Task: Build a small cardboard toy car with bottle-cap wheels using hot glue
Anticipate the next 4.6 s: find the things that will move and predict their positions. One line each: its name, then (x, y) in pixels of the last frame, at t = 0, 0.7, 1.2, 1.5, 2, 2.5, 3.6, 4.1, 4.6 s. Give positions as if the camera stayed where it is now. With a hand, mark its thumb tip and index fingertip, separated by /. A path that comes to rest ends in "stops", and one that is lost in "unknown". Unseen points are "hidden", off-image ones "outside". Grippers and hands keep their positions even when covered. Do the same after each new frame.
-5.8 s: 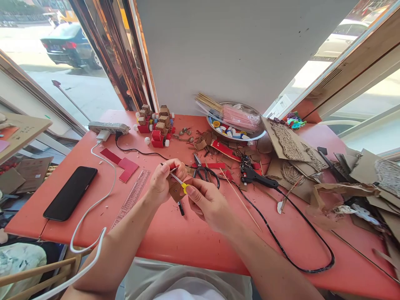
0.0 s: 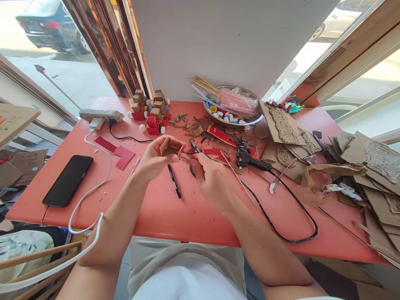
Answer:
small red and brown cardboard car body: (173, 148) (174, 153) (179, 158) (179, 155) (175, 151) (175, 153) (187, 153) (183, 153) (183, 157)
left hand: (182, 158)/(176, 145) (186, 167)/(180, 152) (190, 172)/(184, 159) (186, 165)/(187, 155) (184, 161)/(183, 148) (183, 165)/(183, 152) (180, 153)/(186, 143) (189, 164)/(190, 144) (199, 172)/(189, 159)
right hand: (188, 159)/(181, 161) (185, 156)/(183, 172) (184, 163)/(180, 171) (186, 160)/(181, 167) (186, 164)/(185, 168) (186, 167)/(185, 172) (197, 158)/(196, 168) (197, 158)/(193, 168) (191, 164)/(184, 164)

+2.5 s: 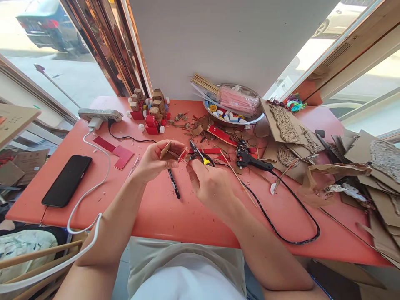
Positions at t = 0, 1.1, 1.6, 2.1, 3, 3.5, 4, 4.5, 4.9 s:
small red and brown cardboard car body: (173, 152) (186, 153) (182, 153) (182, 157) (154, 187) (156, 190) stops
black marker pen: (174, 183) (174, 183) (174, 183) (174, 183) (169, 175) (173, 168) stops
short thin axle stick: hidden hidden hidden (182, 156) (155, 185) (157, 188) stops
left hand: (181, 165)/(181, 152) (178, 153)/(185, 143) (187, 165)/(189, 143) (198, 173)/(188, 159) (157, 197)/(151, 179) (155, 196)/(152, 178) (150, 194)/(151, 184) stops
right hand: (185, 167)/(185, 172) (196, 158)/(196, 167) (197, 158)/(192, 168) (191, 164)/(184, 163) (169, 184)/(167, 189) (179, 180)/(173, 177) (165, 192)/(152, 186) stops

